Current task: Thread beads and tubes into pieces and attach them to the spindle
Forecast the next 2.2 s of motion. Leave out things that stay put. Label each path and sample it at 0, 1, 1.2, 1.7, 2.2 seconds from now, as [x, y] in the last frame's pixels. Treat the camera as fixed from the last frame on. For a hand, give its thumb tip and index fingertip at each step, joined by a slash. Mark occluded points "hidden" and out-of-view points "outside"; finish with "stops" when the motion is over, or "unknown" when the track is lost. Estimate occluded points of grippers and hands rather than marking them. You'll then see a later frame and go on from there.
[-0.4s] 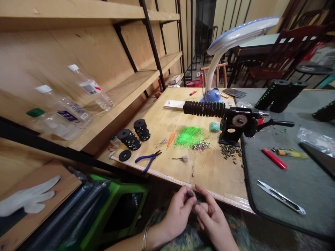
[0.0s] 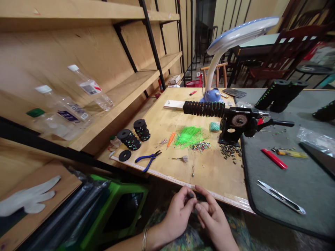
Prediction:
left hand: [196, 199]/[195, 200] [197, 206]/[198, 206] [195, 207]/[197, 209] [197, 204]/[197, 207] [188, 186]/[185, 189]
right hand: [198, 202]/[195, 188] [203, 196]/[203, 204] [203, 197]/[203, 205] [200, 201]/[199, 204] [202, 208]/[206, 216]

